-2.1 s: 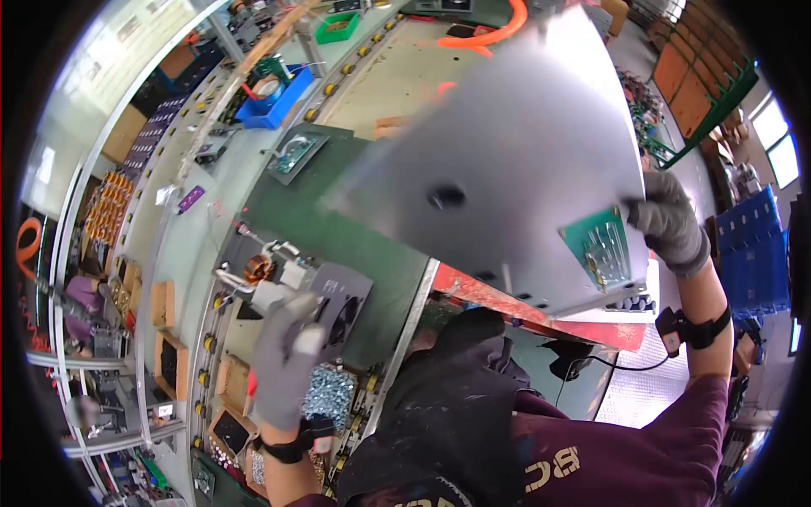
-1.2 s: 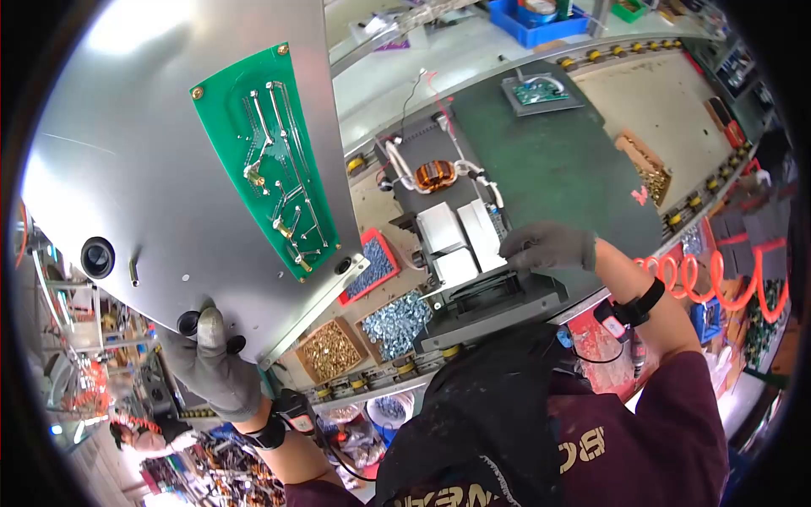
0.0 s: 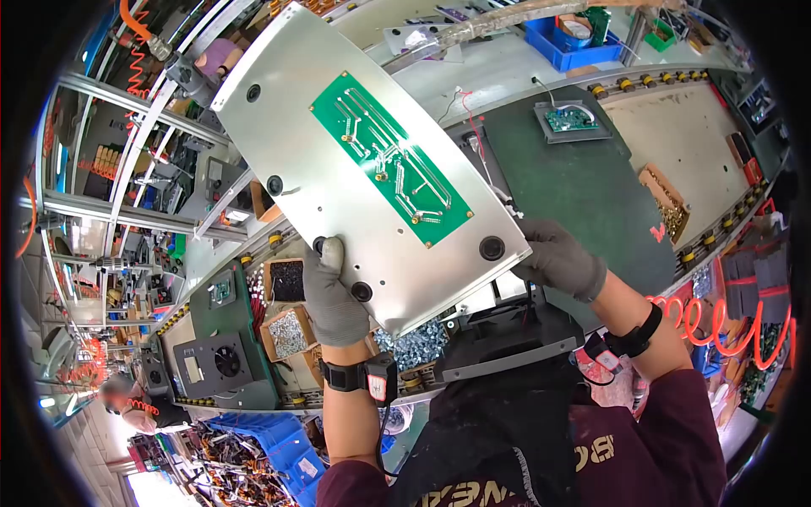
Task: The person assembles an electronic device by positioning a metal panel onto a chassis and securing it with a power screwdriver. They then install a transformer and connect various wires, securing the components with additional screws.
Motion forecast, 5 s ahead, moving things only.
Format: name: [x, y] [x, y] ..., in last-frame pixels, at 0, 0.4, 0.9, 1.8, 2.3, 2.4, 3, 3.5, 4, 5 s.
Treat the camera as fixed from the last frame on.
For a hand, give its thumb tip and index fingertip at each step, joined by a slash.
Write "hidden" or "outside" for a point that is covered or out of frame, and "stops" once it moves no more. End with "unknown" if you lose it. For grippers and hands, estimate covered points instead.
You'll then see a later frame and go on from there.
silver metal panel with green circuit board: [361, 177] [389, 190] [422, 201] [476, 227] [474, 235] [475, 231] [460, 233] [472, 229] [474, 239] [474, 239]
black cable with connector: [497, 292] [494, 234] [545, 240] [567, 302] stops
left hand: [331, 241]/[336, 217] [357, 237]/[363, 217] [399, 242]/[395, 222] [452, 272]/[434, 261] [454, 289]/[443, 284] [449, 291]/[435, 285] [432, 294]/[431, 274] [443, 288]/[433, 270] [345, 362]/[329, 359] [349, 351]/[356, 350]
right hand: [511, 253]/[492, 249] [522, 235]/[499, 200] [585, 219]/[584, 211] [525, 225]/[519, 208] [531, 257]/[530, 250] [533, 256]/[530, 248] [515, 262]/[506, 246] [524, 266]/[525, 256] [614, 258]/[614, 244] [603, 380]/[602, 364]

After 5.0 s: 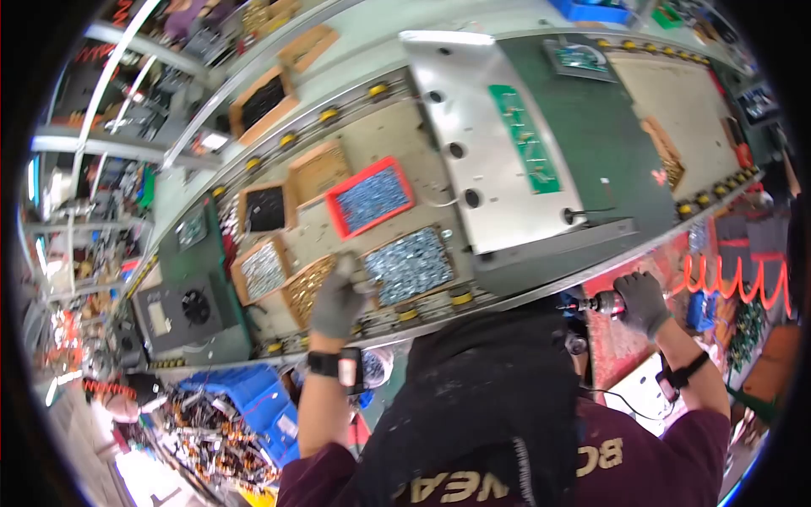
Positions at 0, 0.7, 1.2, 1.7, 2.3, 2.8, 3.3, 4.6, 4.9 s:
silver metal panel with green circuit board: [492, 142] [492, 142] [494, 144] [488, 143] [478, 131] [482, 136] [486, 142] [499, 138] [502, 127]
red pneumatic screwdriver: [608, 303] [494, 329] [520, 345] [685, 292] [570, 137] [586, 137] [621, 347] [511, 340] [518, 360]
brass screw: hidden [426, 285] [451, 293] hidden hidden hidden hidden [488, 267] hidden
left hand: [346, 262]/[354, 261] [409, 271]/[417, 264] [473, 219]/[462, 234] [466, 226]/[459, 212] [460, 220]/[450, 217] [461, 221]/[447, 226] [474, 226]/[456, 224] [475, 224]/[470, 216] [455, 260]/[465, 258]
right hand: [619, 310]/[618, 292] [484, 355]/[498, 321] [520, 386]/[520, 345] [687, 292]/[658, 268] [563, 108]/[557, 133] [597, 113]/[576, 126] [629, 358]/[608, 332] [487, 363]/[510, 338] [491, 390]/[521, 347]

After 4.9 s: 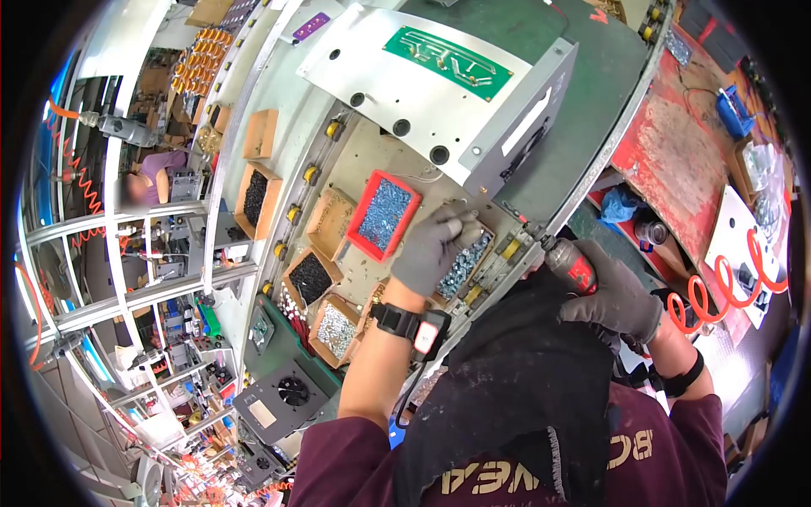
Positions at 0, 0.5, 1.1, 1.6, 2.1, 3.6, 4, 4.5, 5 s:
silver metal panel with green circuit board: [421, 86] [421, 86] [421, 86] [421, 86] [403, 54] [398, 83] stops
red pneumatic screwdriver: [573, 267] [598, 289] [610, 272] [635, 179] [628, 172] [664, 176] [653, 98] hidden [187, 35]
brass screw: hidden [544, 227] [561, 211] [582, 101] [572, 96] hidden hidden hidden hidden
left hand: [455, 211]/[467, 205] [529, 208]/[539, 209] [553, 196]/[557, 199] [432, 221]/[422, 212] [528, 102]/[551, 72] [376, 216]/[374, 218] [395, 204]/[388, 202] [336, 182]/[340, 172] [312, 92]/[346, 98]
right hand: [560, 315]/[570, 253] [586, 332]/[596, 276] [603, 313]/[605, 266] [629, 210]/[627, 184] [626, 202]/[618, 170] [667, 165]/[659, 147] [669, 147]/[672, 138] unknown

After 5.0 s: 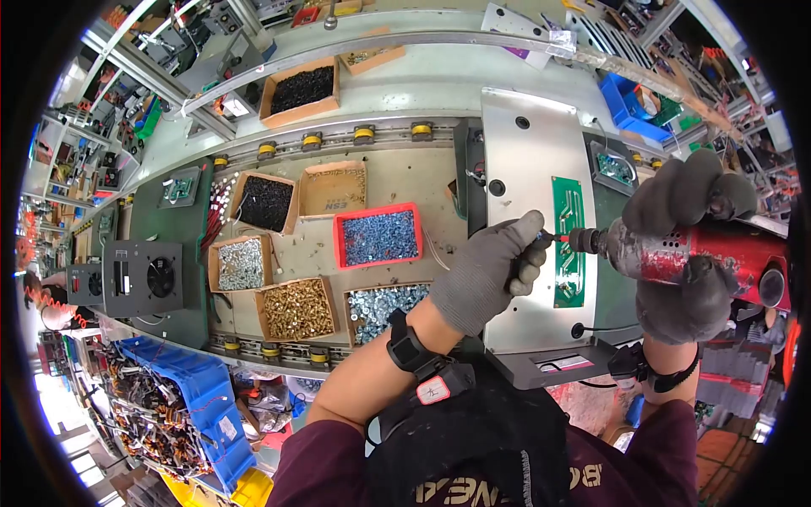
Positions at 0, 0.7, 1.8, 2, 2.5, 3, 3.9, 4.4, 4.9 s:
silver metal panel with green circuit board: [532, 209] [532, 209] [533, 217] [534, 217] [533, 218] [536, 229] stops
red pneumatic screwdriver: [697, 253] [686, 257] [615, 183] [604, 185] [599, 207] [588, 183] [647, 210] [635, 250] [593, 286]
blue screw: [545, 237] [559, 235] [531, 226] [520, 228] stops
blue screw: hidden hidden hidden hidden hidden hidden [524, 230] [526, 265] [515, 306]
left hand: [532, 209]/[537, 248] [543, 210]/[553, 238] [511, 237]/[495, 226] [510, 237]/[495, 226] [505, 239]/[487, 227] [479, 232]/[471, 220] [509, 204]/[518, 247] [499, 229]/[503, 258] [444, 267]/[451, 277]
right hand: [698, 292]/[708, 207] [674, 279]/[687, 212] [578, 191]/[582, 149] [564, 192]/[570, 156] [544, 213]/[559, 185] [554, 201]/[561, 161] [640, 236]/[633, 161] [613, 282]/[614, 222] [550, 328]/[549, 295]

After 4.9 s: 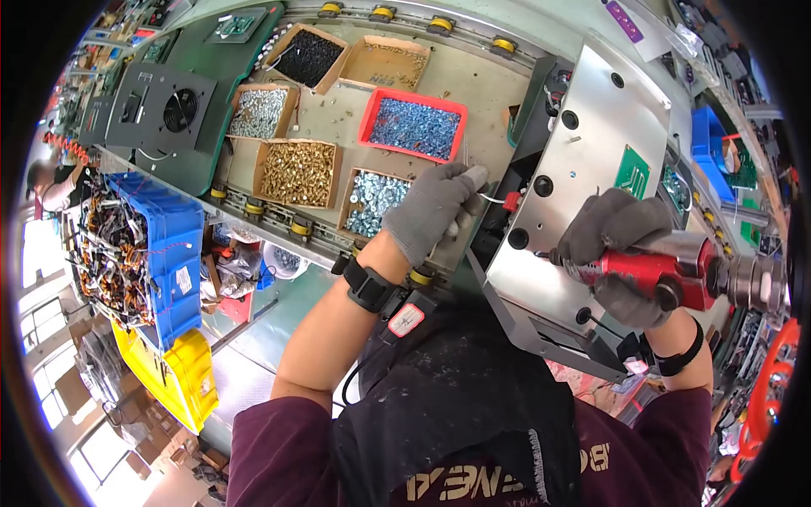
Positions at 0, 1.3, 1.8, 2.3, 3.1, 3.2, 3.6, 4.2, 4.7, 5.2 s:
silver metal panel with green circuit board: [589, 184] [589, 184] [589, 184] [589, 184] [589, 184] [592, 182] [584, 206] [580, 206] [570, 198] [575, 145]
dark gray chassis with transformer: [551, 336] [551, 336] [551, 336] [551, 336] [551, 336] [551, 336] [510, 174] [518, 84] [581, 43] [581, 43]
red pneumatic screwdriver: [653, 269] [605, 404] [562, 397] [564, 388] hidden hidden hidden hidden hidden hidden
white wire with ring terminal: [490, 199] [485, 199] [504, 146] [491, 202] [515, 189] [515, 187] [514, 179] [513, 170] stops
red wire with white connector: hidden hidden hidden hidden hidden hidden [575, 59] [578, 70] [551, 13] hidden
left hand: [480, 170]/[481, 187] [475, 185]/[469, 193] [502, 78]/[511, 76] [542, 195]/[546, 193] [537, 175]/[550, 165] [549, 179]/[547, 173] [513, 227]/[507, 225] [593, 59]/[580, 65] outside/[542, 4] [542, 83]/[557, 78]
right hand: [591, 290]/[614, 245] [588, 392]/[605, 387] [549, 394]/[566, 396] [666, 388]/[685, 371] [624, 143]/[621, 136] [696, 118]/[695, 112] [622, 212]/[629, 208] [620, 185]/[627, 191] [620, 193]/[628, 186] [606, 99]/[617, 65]

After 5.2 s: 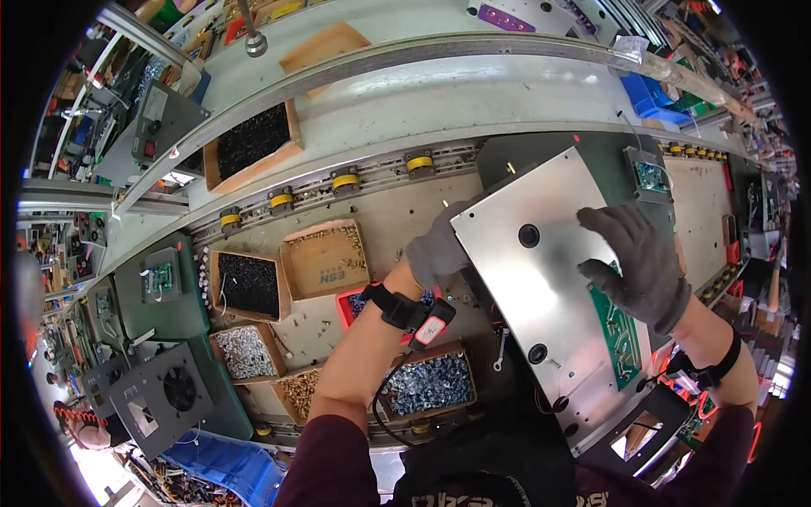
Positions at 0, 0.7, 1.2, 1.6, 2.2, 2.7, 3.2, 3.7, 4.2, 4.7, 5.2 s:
silver metal panel with green circuit board: [564, 304] [557, 294] [553, 295] [559, 295] [565, 289] [562, 285] stops
left hand: [502, 248]/[511, 222] [503, 236]/[529, 219] [506, 259]/[520, 235] [507, 256]/[528, 226] [519, 234]/[545, 215] [520, 236]/[526, 212] [531, 216]/[550, 208] [530, 259]/[533, 228] [531, 256]/[534, 230] [516, 242]/[530, 210] [525, 252]/[541, 220]
right hand: [587, 265]/[590, 214] [548, 255]/[555, 220] [548, 251]/[548, 216] [548, 245]/[547, 210] [561, 241]/[558, 208] stops

